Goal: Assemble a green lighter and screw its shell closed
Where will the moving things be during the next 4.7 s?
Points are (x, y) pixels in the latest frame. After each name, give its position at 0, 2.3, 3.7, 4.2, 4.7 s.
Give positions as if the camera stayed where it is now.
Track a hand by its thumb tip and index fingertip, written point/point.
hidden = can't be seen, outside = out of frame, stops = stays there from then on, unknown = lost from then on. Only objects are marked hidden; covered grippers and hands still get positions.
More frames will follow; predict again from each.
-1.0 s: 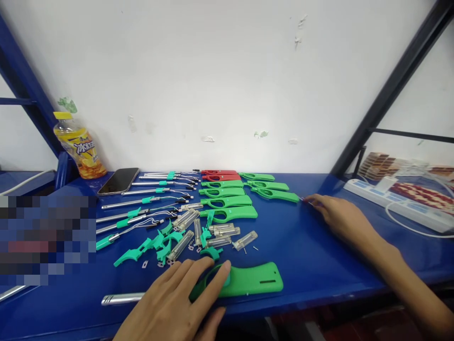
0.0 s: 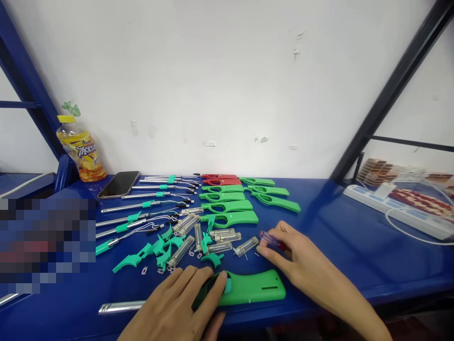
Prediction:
small screwdriver with purple-red handle: (274, 242) (307, 278) hidden hidden (311, 289)
tiny metal screw: (257, 254) hidden hidden hidden (272, 271)
right hand: (259, 246)/(266, 253) (281, 273)/(279, 279) unknown

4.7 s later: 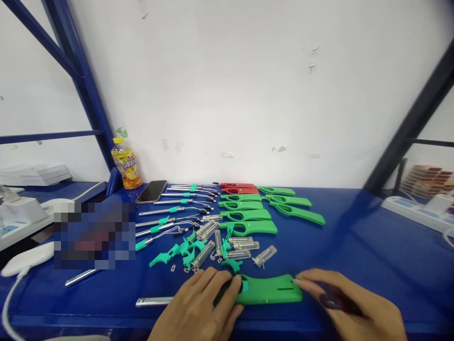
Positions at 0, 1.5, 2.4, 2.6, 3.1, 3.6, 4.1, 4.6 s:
small screwdriver with purple-red handle: (333, 302) (335, 319) (338, 326) (340, 328) (312, 240) (311, 245) (313, 246) (311, 249)
right hand: (308, 285)/(298, 283) (304, 284)/(297, 284) (306, 285)/(297, 283) (308, 286)/(298, 282) (320, 233)/(290, 239) (323, 229)/(303, 230) (322, 231)/(302, 231) (316, 238)/(303, 230)

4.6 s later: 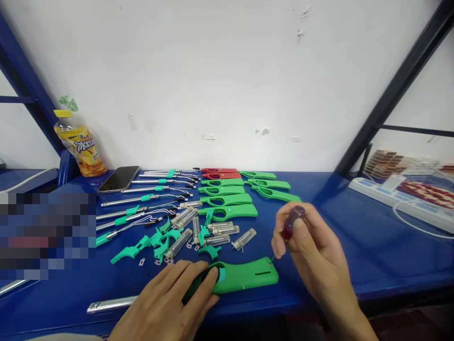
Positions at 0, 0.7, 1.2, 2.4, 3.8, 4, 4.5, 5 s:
small screwdriver with purple-red handle: (288, 231) (293, 234) (285, 234) (287, 237) (288, 238) (291, 238) (296, 242) (294, 241)
right hand: (293, 219)/(281, 212) (290, 226)/(298, 212) (293, 223)/(286, 210) (292, 227)/(293, 214) (293, 230)/(291, 214) (284, 235)/(295, 218) (289, 239)/(296, 224) (288, 239)/(298, 225)

